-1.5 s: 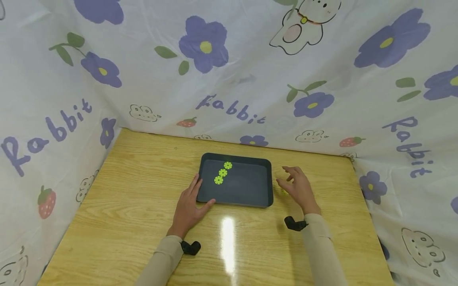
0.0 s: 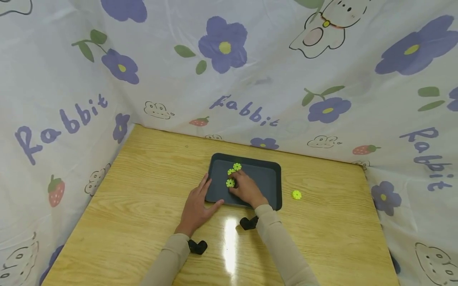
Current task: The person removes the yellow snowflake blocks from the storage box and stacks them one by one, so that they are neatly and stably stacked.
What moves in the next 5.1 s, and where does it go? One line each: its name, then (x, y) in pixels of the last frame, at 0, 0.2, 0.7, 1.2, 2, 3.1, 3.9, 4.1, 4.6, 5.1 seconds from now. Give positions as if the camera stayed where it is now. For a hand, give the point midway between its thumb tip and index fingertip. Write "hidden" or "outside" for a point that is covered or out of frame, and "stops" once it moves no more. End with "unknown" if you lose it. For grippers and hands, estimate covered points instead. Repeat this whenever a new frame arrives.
yellow snowflake block: (230, 183) (231, 184) (232, 185) (233, 186) (267, 179) (297, 192) stops
right hand: (222, 182) (223, 182) (224, 184) (225, 185) (259, 180) (289, 192) (289, 193) (290, 190) (278, 170) (236, 170)

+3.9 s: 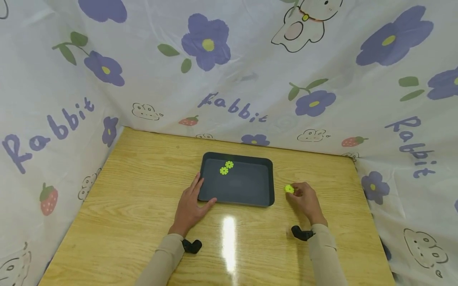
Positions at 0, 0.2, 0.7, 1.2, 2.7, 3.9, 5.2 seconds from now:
yellow snowflake block: (229, 164) (229, 164) (229, 164) (229, 164) (234, 169) (235, 171) (295, 182)
right hand: (281, 188) (283, 185) (269, 166) (228, 168) (227, 169) (228, 172) (286, 182)

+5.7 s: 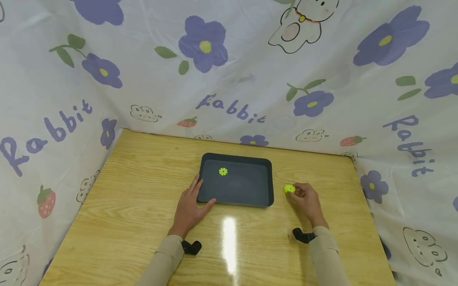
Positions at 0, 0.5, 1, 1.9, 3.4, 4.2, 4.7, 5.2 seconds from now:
yellow snowflake block: (223, 171) (223, 171) (223, 171) (223, 171) (224, 172) (233, 172) (274, 171) (293, 185)
right hand: (283, 188) (281, 188) (281, 186) (232, 163) (217, 172) (226, 172) (265, 172) (285, 185)

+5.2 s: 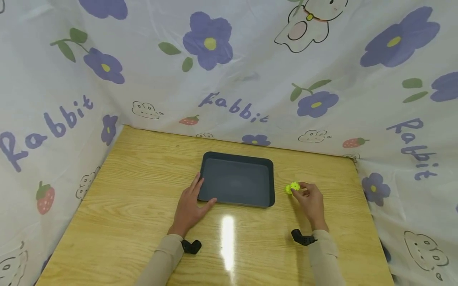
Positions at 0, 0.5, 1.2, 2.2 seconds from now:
right hand: (287, 185) (283, 188) (278, 187) (277, 189)

